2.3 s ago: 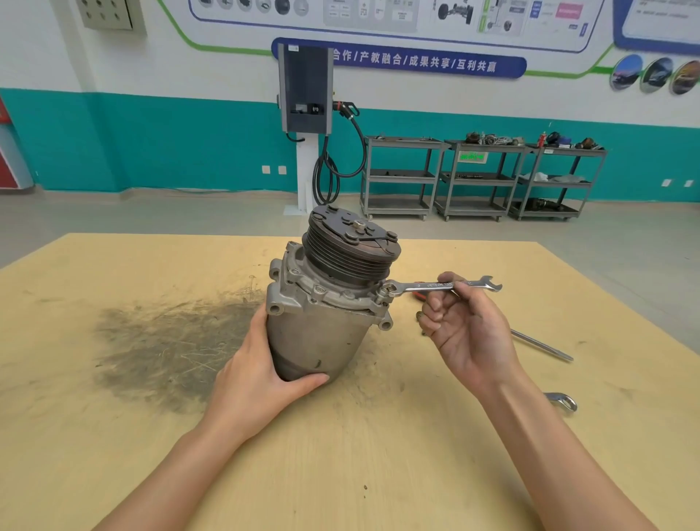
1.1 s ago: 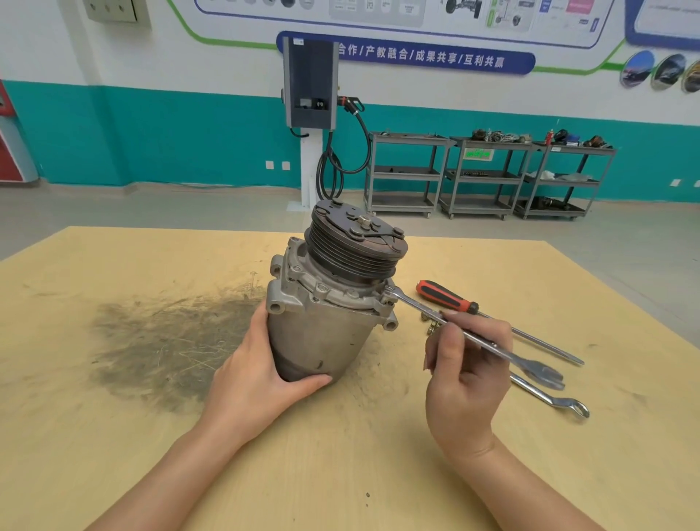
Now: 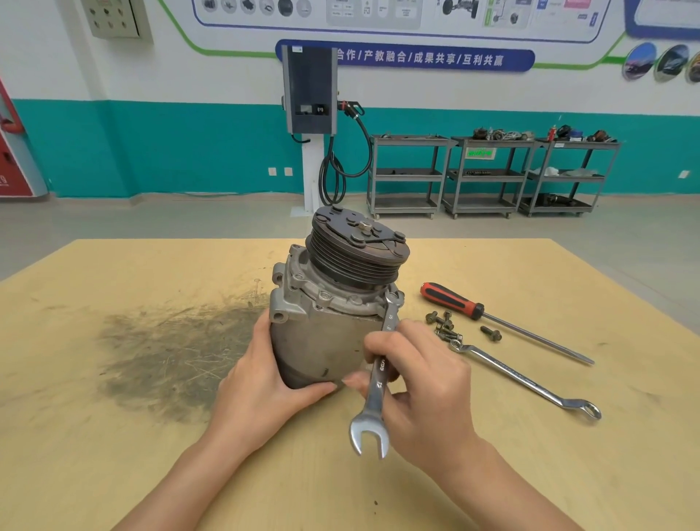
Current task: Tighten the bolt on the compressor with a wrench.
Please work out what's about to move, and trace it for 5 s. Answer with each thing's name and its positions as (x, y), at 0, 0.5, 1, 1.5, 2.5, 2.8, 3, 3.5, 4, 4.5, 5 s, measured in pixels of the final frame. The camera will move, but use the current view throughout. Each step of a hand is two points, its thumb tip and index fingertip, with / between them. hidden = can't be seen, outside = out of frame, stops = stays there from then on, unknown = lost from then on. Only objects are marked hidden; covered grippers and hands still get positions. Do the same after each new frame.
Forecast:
silver open-end wrench: (382, 363) (457, 353) (450, 312) (443, 305) (474, 352) (448, 366) (416, 370) (460, 323) (415, 361) (400, 375) (400, 375)
left hand: (336, 383)/(279, 324) (337, 390)/(279, 315) (337, 388)/(278, 310) (338, 388)/(280, 316) (340, 386)/(280, 316) (339, 387)/(279, 317) (339, 387)/(280, 316) (340, 389)/(281, 313) stops
right hand: (343, 350)/(364, 350) (458, 322)/(431, 362) (465, 291)/(444, 297) (438, 293)/(426, 291) (444, 321)/(430, 313) (425, 327)/(414, 318) (393, 331)/(386, 327) (434, 302)/(430, 308) (409, 355)/(390, 336) (413, 319)/(405, 319) (384, 301)/(389, 298)

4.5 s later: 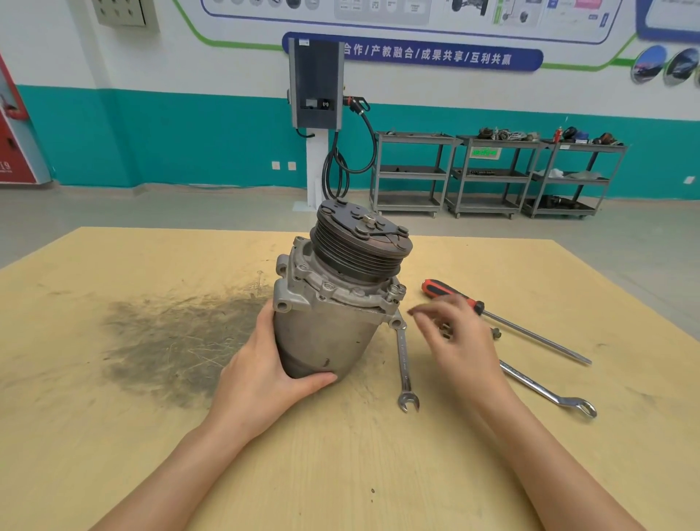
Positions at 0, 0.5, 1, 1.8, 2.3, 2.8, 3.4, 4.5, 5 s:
gray metal compressor with black pulley: (338, 294) (338, 294) (339, 295) (338, 297) (352, 314) (356, 311) hidden (357, 309) (356, 309)
left hand: (338, 377)/(282, 304) (339, 378)/(283, 300) (339, 378)/(283, 298) (349, 387)/(271, 292) (306, 359)/(233, 269) (350, 386)/(290, 281) unknown
right hand: (415, 314)/(407, 314) (388, 294)/(392, 292) (383, 292)/(384, 297) (406, 259)/(382, 250) (395, 241)/(360, 258) (434, 242)/(406, 250) (450, 317)/(455, 317) (426, 251)/(431, 253) (416, 249)/(421, 250)

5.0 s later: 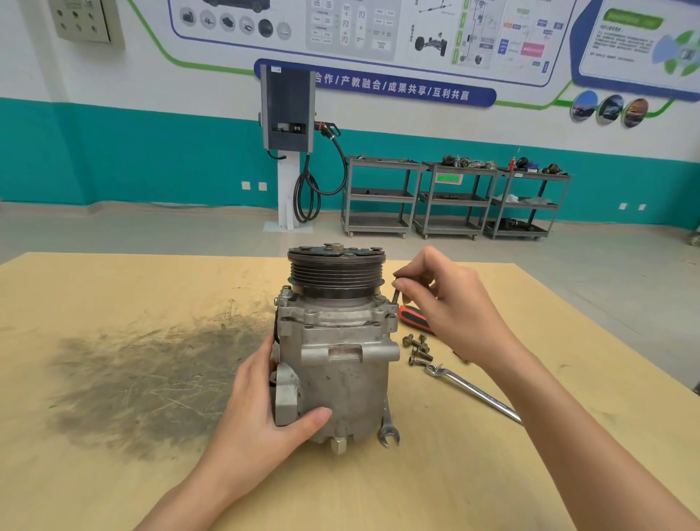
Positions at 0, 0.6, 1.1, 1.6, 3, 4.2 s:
right hand: (393, 281)/(398, 283) (391, 290)/(386, 291) (380, 293)/(382, 297) (380, 293)/(382, 295) (384, 296)/(383, 299) (375, 292)/(386, 297)

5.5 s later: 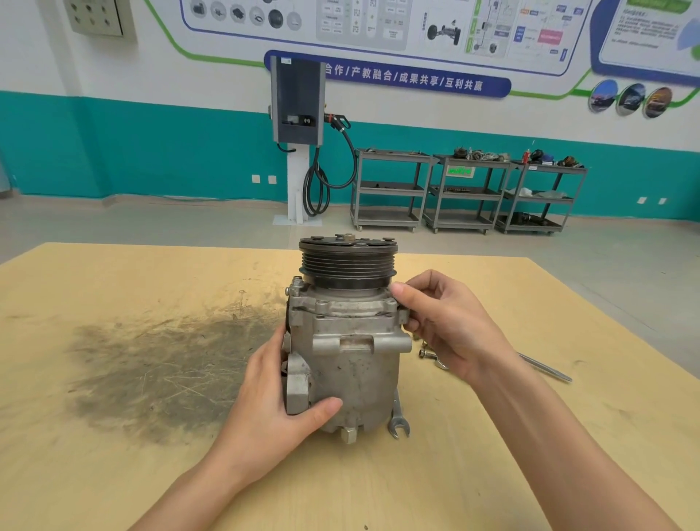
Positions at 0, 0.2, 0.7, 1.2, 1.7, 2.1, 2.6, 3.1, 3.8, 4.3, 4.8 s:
right hand: (388, 288)/(400, 291) (400, 284)/(390, 288) (402, 283)/(389, 289) (396, 287)/(392, 289) (389, 283)/(394, 288) (388, 284)/(395, 289) (394, 284)/(393, 290) (399, 283)/(390, 288) (387, 285)/(395, 292) stops

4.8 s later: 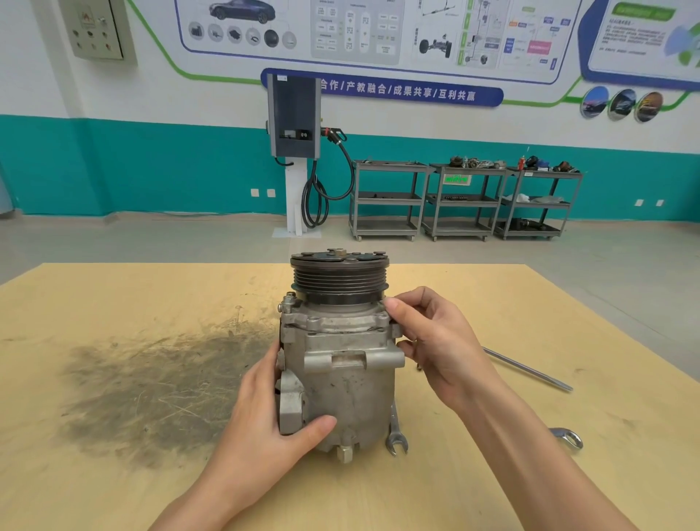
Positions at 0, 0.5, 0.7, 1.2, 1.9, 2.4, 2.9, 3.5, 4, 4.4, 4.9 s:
silver open-end wrench: (395, 418) (395, 418) (395, 418) (395, 418) (395, 418) (395, 418) (395, 418) (398, 412) (417, 351) (408, 358) (423, 345)
right hand: (382, 300)/(389, 306) (383, 302)/(390, 304) (390, 300)/(382, 305) (385, 301)/(387, 305) (394, 297)/(385, 305) (390, 300)/(385, 306) (415, 311)/(416, 312) (391, 383)/(394, 380) (440, 326)/(429, 339) (416, 352)/(388, 356) (417, 334)/(415, 357)

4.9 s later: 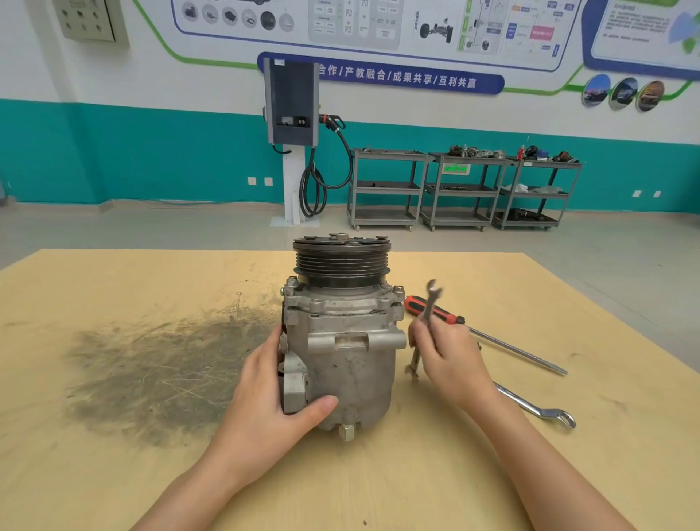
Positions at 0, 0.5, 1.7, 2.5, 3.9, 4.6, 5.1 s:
silver open-end wrench: (423, 328) (452, 261) (465, 279) (451, 289) (445, 276) (478, 292) (456, 291)
right hand: (416, 319)/(415, 341) (464, 245)/(449, 258) (456, 282)/(435, 269) (459, 282)/(456, 262) (456, 261)/(440, 272) (468, 276)/(462, 288) (462, 276)/(443, 288)

